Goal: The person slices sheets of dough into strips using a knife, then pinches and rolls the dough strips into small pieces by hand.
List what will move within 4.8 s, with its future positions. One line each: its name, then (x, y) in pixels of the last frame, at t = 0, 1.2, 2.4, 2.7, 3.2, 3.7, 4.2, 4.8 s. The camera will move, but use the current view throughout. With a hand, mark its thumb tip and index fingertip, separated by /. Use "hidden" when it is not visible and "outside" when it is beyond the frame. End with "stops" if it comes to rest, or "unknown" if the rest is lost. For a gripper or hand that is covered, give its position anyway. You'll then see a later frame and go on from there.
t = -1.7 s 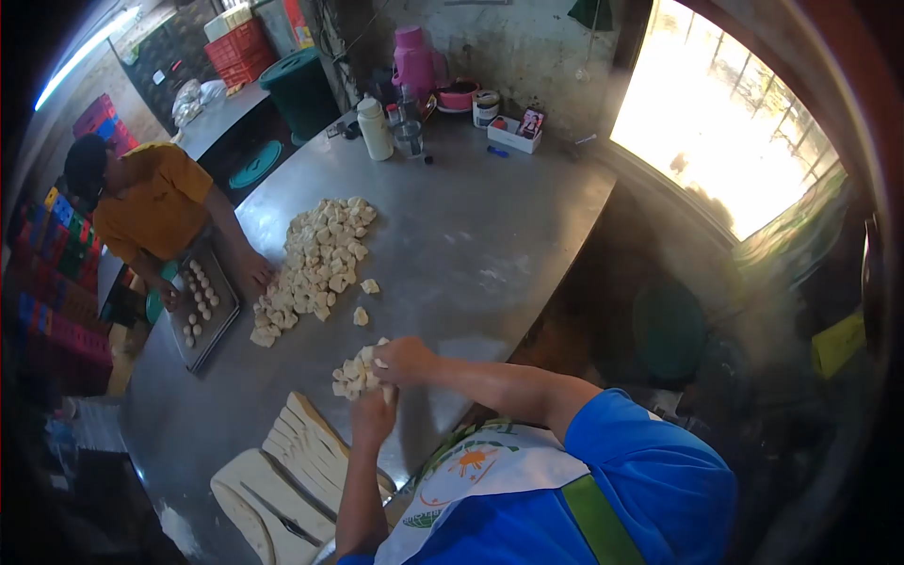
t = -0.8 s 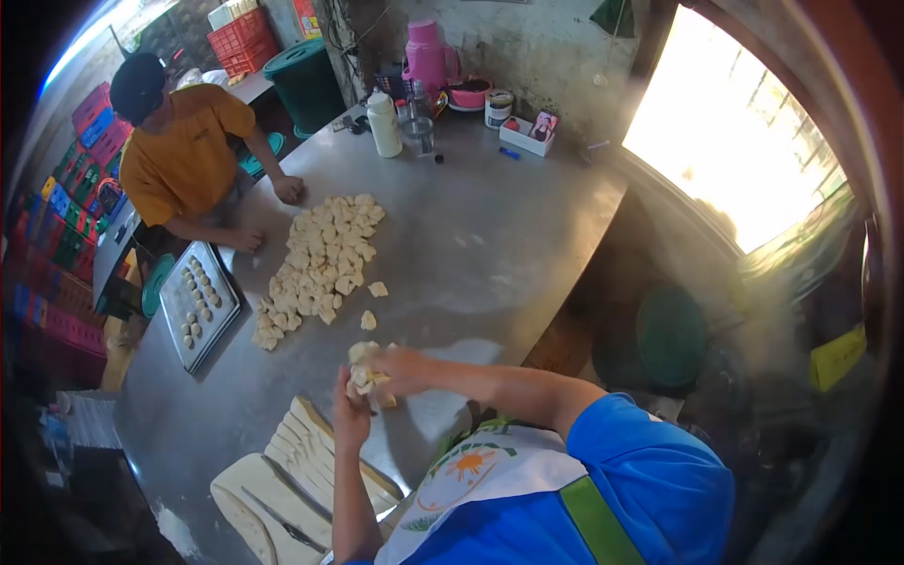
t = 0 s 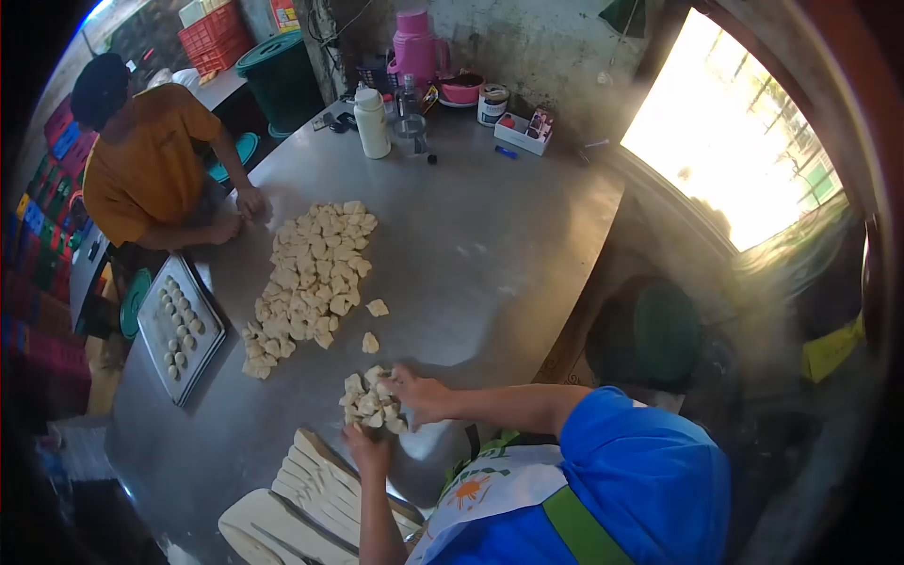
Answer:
long dough strip: (336, 462) (418, 391) (398, 415) (423, 388) (430, 458) (427, 481) (432, 453) (425, 440)
left hand: (384, 436)/(352, 421) (416, 389)/(425, 379) (386, 482)/(371, 489) (401, 457)/(386, 461) (444, 431)/(422, 411) (416, 438)/(401, 417) (412, 420)/(407, 404) (448, 433)/(447, 422)
right hand: (402, 416)/(374, 376) (428, 378)/(417, 363) (432, 361)/(429, 342) (464, 332)/(463, 314) (429, 464)/(421, 462) (399, 475)/(397, 462) (435, 435)/(421, 420) (429, 387)/(432, 367)

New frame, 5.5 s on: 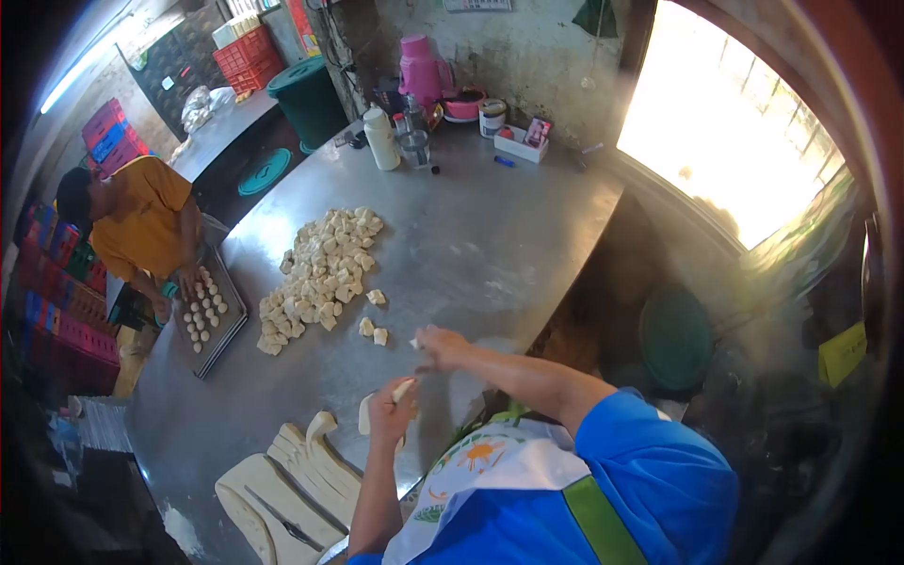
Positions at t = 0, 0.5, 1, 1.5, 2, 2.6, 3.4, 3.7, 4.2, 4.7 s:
long dough strip: (393, 401) (392, 399) (392, 421) (397, 423) (392, 401) (395, 403) (399, 416) (390, 402) (387, 412) (390, 414)
left hand: (409, 393)/(413, 378) (402, 386)/(403, 377) (388, 380)/(382, 364) (391, 387)/(381, 367) (398, 398)/(395, 381) (409, 398)/(405, 385) (391, 395)/(372, 362) (400, 391)/(397, 387) (385, 388)/(385, 378) (383, 397)/(369, 374)
right hand: (415, 365)/(414, 343) (393, 373)/(402, 358) (378, 394)/(375, 378) (392, 396)/(387, 378) (404, 372)/(405, 355) (401, 369)/(408, 352) (388, 394)/(384, 376) (387, 377)/(391, 361) (371, 396)/(371, 382) (382, 410)/(372, 393)

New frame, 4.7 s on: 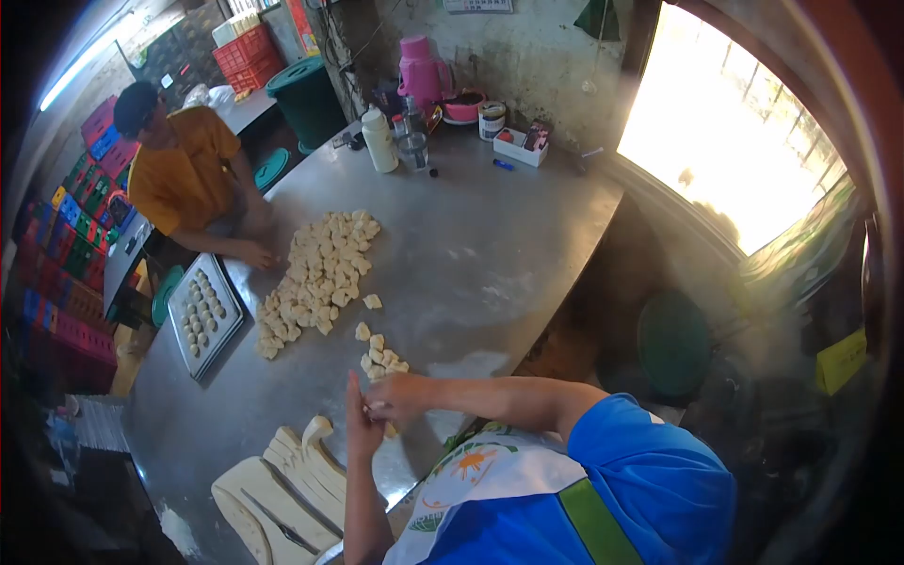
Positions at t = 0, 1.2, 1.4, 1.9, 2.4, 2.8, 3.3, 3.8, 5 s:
long dough strip: (386, 421) (379, 395) (372, 385) (375, 393) (388, 401) (386, 390) (365, 392) (370, 400) (366, 390)
left hand: (379, 404)/(365, 380) (379, 386)/(364, 364) (381, 383)/(378, 371) (383, 387)/(377, 370) (381, 395)/(367, 369) (389, 391)/(387, 377) (375, 393)/(371, 376) (371, 396)/(360, 372) (364, 394)/(351, 368)
right hand: (378, 417)/(367, 399) (377, 404)/(376, 389) (371, 387)/(372, 375) (375, 400)/(372, 385) (380, 390)/(374, 367) (382, 374)/(384, 359) (365, 396)/(367, 385) (374, 411)/(369, 393) (372, 400)/(369, 385)

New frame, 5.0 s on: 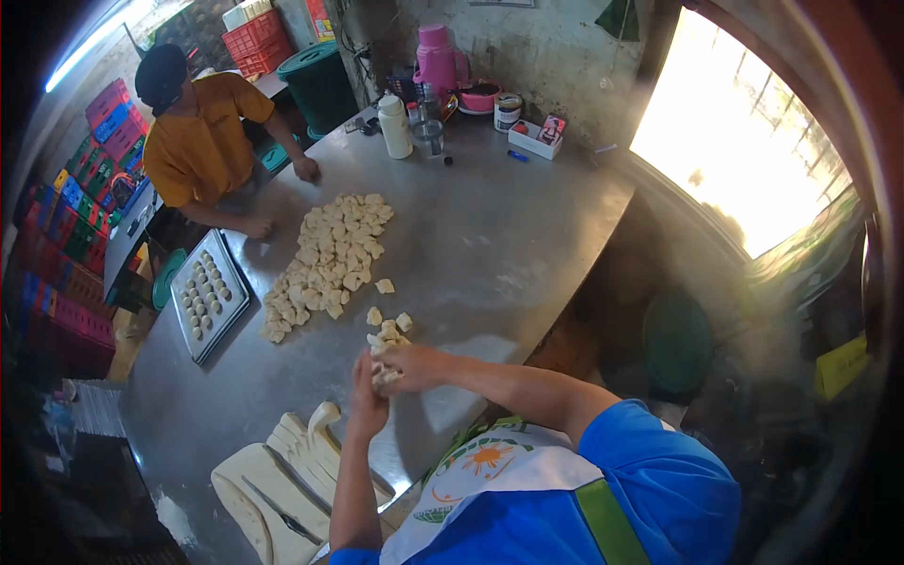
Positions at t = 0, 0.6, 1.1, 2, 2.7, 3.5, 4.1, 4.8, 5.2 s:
long dough strip: (323, 436) (323, 436) (323, 436) (325, 430) (343, 446) (396, 389) (356, 432) (364, 424) (379, 410)
handful of dough pieces: (388, 336) (366, 349) (357, 303) hidden hidden hidden hidden hidden hidden
left hand: (378, 379)/(368, 351) (383, 395)/(364, 380) (361, 328)/(353, 297) (327, 411)/(334, 400) (335, 466)/(304, 442) (360, 436)/(345, 437) (393, 444)/(380, 404) (347, 408)/(343, 392) (376, 421)/(377, 418)
right hand: (387, 385)/(383, 369) (412, 379)/(406, 335) (375, 328)/(356, 291) (327, 374)/(324, 362) (329, 450)/(329, 437) (428, 340)/(448, 328) (326, 471)/(326, 460) (348, 420)/(337, 406) (365, 407)/(372, 391)

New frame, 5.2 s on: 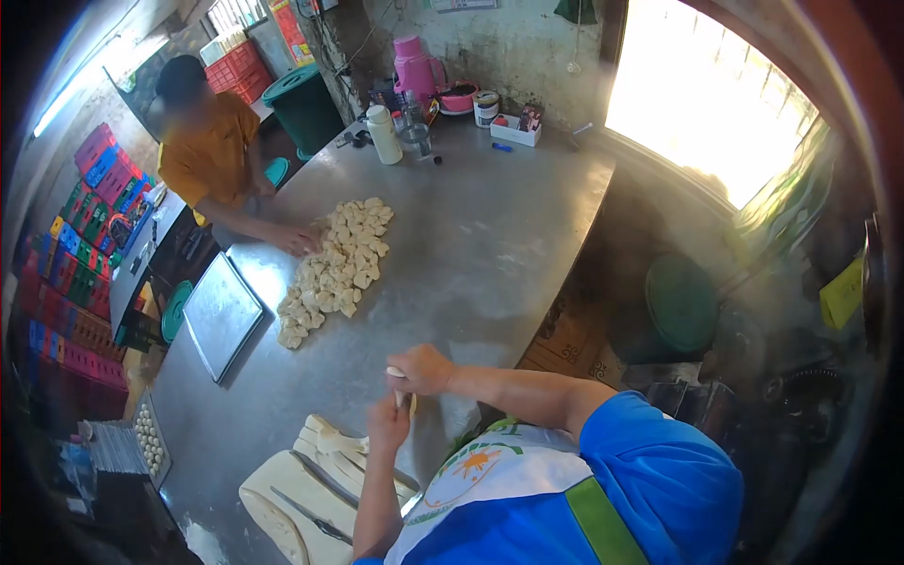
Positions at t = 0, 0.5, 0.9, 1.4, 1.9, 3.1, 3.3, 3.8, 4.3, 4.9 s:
long dough strip: (403, 398) (400, 406) (409, 407) (404, 403) (400, 388) (379, 386) (387, 405) (389, 400) (366, 399) (357, 411)
left hand: (402, 402)/(403, 398) (392, 387)/(391, 380) (389, 388)/(385, 372) (410, 407)/(410, 384) (402, 391)/(401, 379) (387, 392)/(389, 387) (399, 402)/(394, 389) (395, 402)/(392, 390) (378, 403)/(376, 390) (369, 415)/(369, 406)
right hand: (390, 387)/(395, 371) (378, 396)/(376, 377) (394, 380)/(393, 364) (412, 365)/(422, 351) (392, 374)/(397, 361) (373, 391)/(370, 375) (397, 371)/(399, 355) (383, 384)/(386, 372) (366, 410)/(364, 395) (354, 418)/(352, 407)

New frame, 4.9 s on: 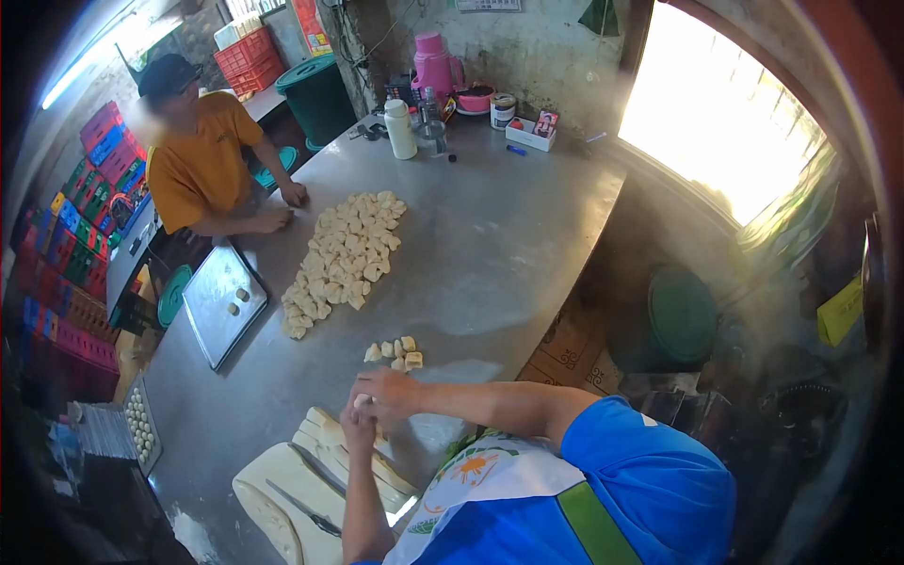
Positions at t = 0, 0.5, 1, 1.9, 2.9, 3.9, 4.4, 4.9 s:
long dough strip: (364, 405) (366, 422) (367, 413) (405, 417) (397, 397) (380, 395) stops
left hand: (375, 409)/(376, 401) (368, 415)/(360, 392) (378, 421)/(363, 393) (395, 393)/(379, 361) (401, 395)/(400, 397) (386, 402)/(356, 366) (396, 398)/(390, 387) (394, 405)/(384, 383)
right hand: (364, 412)/(361, 401) (369, 424)/(360, 409) (374, 401)/(370, 384) (393, 392)/(391, 375) (391, 379)/(395, 363) (385, 403)/(370, 373) (389, 403)/(387, 387) (397, 376)/(405, 363)

